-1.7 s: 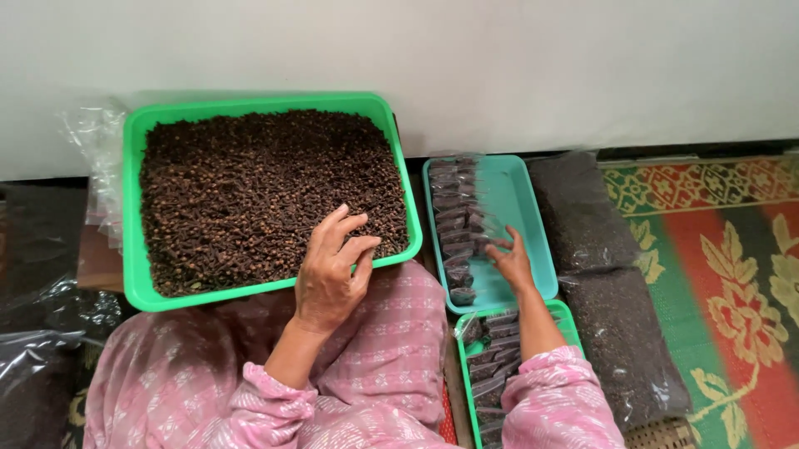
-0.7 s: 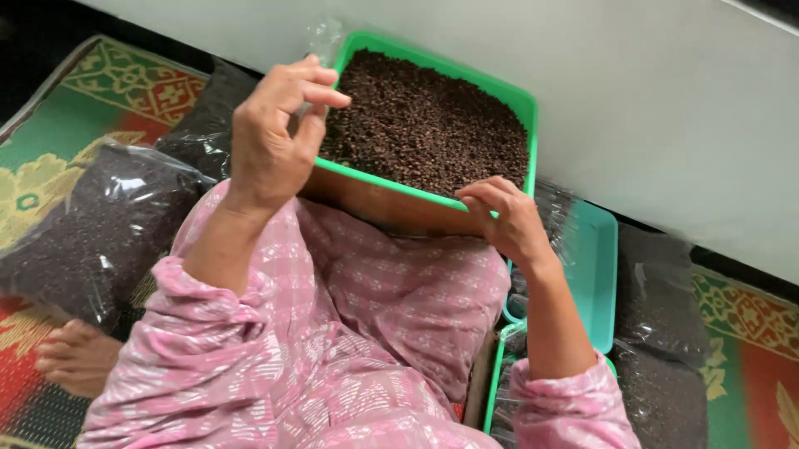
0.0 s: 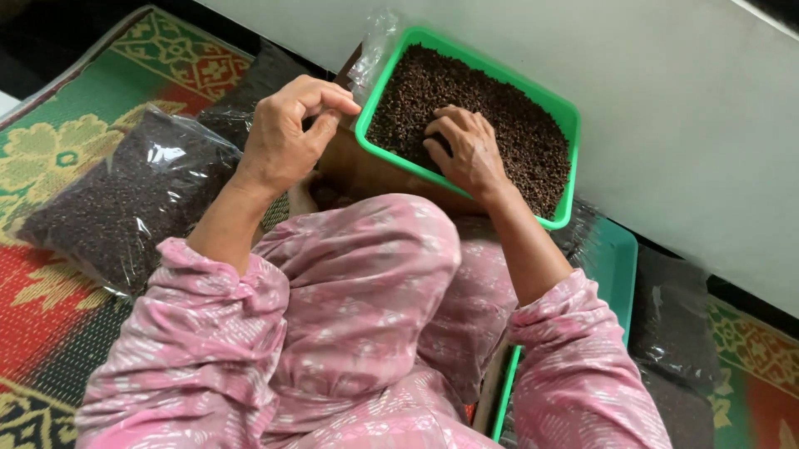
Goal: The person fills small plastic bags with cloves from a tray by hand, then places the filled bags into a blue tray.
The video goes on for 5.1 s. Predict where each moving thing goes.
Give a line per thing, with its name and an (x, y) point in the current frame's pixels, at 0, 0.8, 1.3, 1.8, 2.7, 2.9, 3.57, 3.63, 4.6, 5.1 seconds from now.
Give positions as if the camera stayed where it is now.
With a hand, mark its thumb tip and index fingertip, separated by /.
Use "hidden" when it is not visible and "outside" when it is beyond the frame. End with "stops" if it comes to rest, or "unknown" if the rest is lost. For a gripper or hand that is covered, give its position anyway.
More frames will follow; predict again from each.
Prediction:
small clear zip bag: hidden hidden hidden hidden (363, 53) (363, 42) (495, 64) (490, 67) (474, 73) (479, 90)
left hand: (338, 112)/(356, 114) (341, 112)/(353, 118) (287, 93)/(297, 91) (358, 97)/(359, 96) (375, 87)/(359, 83) (362, 59)/(354, 72) (491, 76)/(485, 77) (488, 85)/(478, 88) (456, 62)/(462, 82) (454, 86)/(453, 104)
right hand: (427, 144)/(428, 132) (526, 139)/(514, 126) (526, 146)/(524, 128) (519, 158)/(521, 140) (512, 147)/(513, 133) (511, 151)/(513, 134) (511, 112)/(525, 94) (503, 108)/(516, 91) (478, 93)/(475, 95) (493, 102)/(485, 114)

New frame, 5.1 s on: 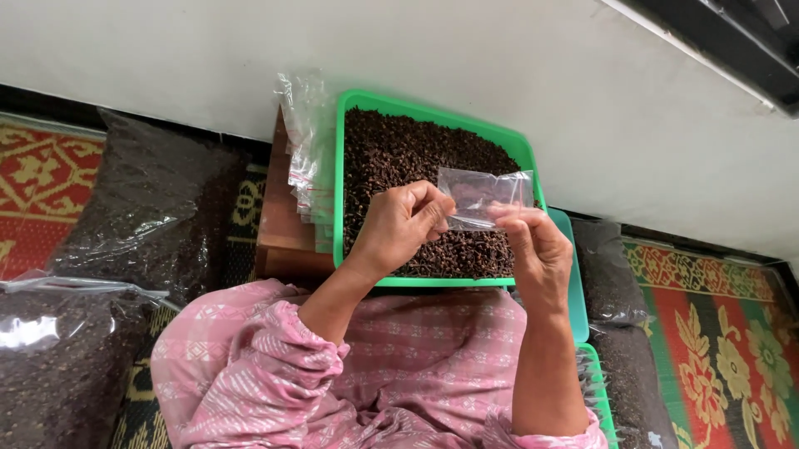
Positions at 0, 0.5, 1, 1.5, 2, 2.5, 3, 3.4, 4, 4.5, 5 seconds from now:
small clear zip bag: (484, 200) (464, 208) (452, 199) (457, 197) (460, 194) (456, 193) stops
left hand: (453, 199)/(451, 213) (473, 230)/(461, 163) (468, 217)/(449, 169) (467, 219)/(450, 169) (472, 216)/(450, 167) (460, 212)/(444, 171) (461, 206)/(442, 175) stops
right hand: (511, 220)/(497, 225) (453, 229)/(459, 225) (504, 234)/(520, 183) (467, 234)/(479, 182) (499, 186)/(493, 167) (470, 185)/(461, 166) (475, 166)/(469, 148) (450, 217)/(455, 188) (485, 185)/(480, 166) (515, 221)/(509, 171) (488, 255)/(498, 200)

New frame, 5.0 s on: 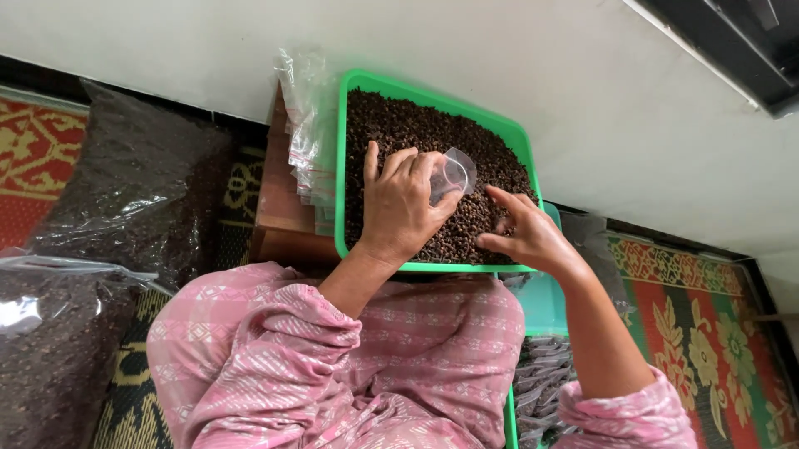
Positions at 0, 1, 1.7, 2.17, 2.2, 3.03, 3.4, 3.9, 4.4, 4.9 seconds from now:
right hand: (481, 244)/(492, 189) (476, 180)/(466, 152) (455, 186)/(455, 160) (483, 200)/(478, 178) (487, 195)/(480, 174) (498, 171)/(489, 134) (494, 247)/(498, 191) (460, 201)/(463, 174) (472, 183)/(461, 153) (467, 183)/(468, 160)

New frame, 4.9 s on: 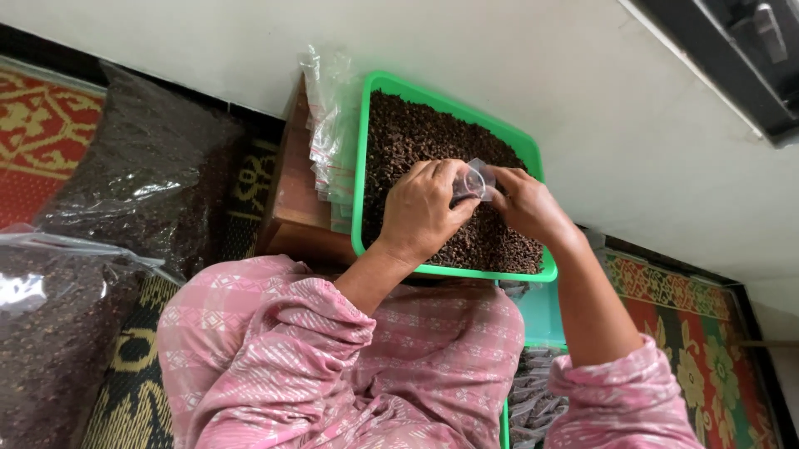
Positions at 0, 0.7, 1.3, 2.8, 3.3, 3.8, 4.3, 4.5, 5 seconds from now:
small clear zip bag: (472, 182) (473, 182) (485, 180) (582, 276) (514, 304) (507, 297) hidden hidden hidden
left hand: (473, 201)/(463, 173) (471, 199)/(461, 172) (494, 201)/(471, 154) (492, 253)/(505, 242) (419, 257)/(422, 254) (353, 250)/(364, 248) (301, 163)/(288, 159) (317, 154)/(308, 158) (330, 152)/(323, 159)
right hand: (481, 189)/(482, 167) (504, 179)/(498, 160) (512, 181)/(513, 171) (597, 275)/(597, 277) (531, 303)/(530, 305) (518, 296)/(522, 290) (553, 295)/(553, 284) (546, 300)/(545, 289) (551, 314)/(547, 304)

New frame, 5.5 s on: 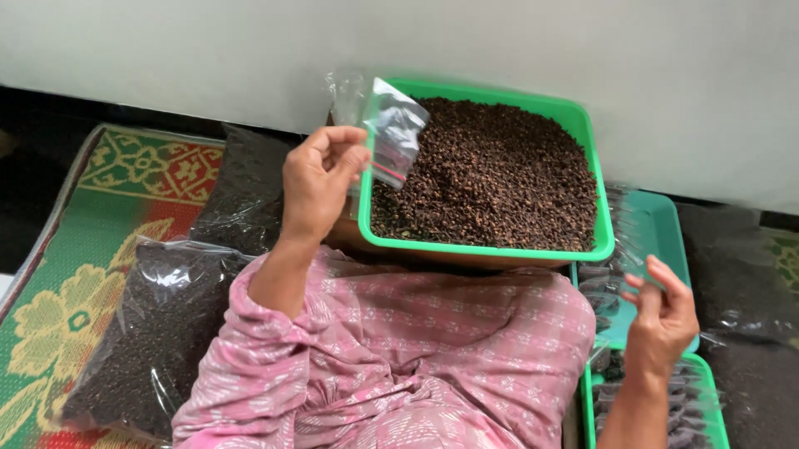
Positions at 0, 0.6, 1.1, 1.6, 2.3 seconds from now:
small clear zip bag with red seal: (395, 132) (465, 275) (472, 277) (467, 321) (514, 300)
left hand: (366, 148)/(364, 137) (473, 254)/(470, 184) (462, 260)/(455, 263) (489, 306)/(457, 296) (482, 296)/(460, 311)
right hand: (650, 284)/(650, 270) (475, 265)/(486, 218) (482, 265)/(499, 226) (484, 308)/(490, 288) (536, 316)/(543, 306)

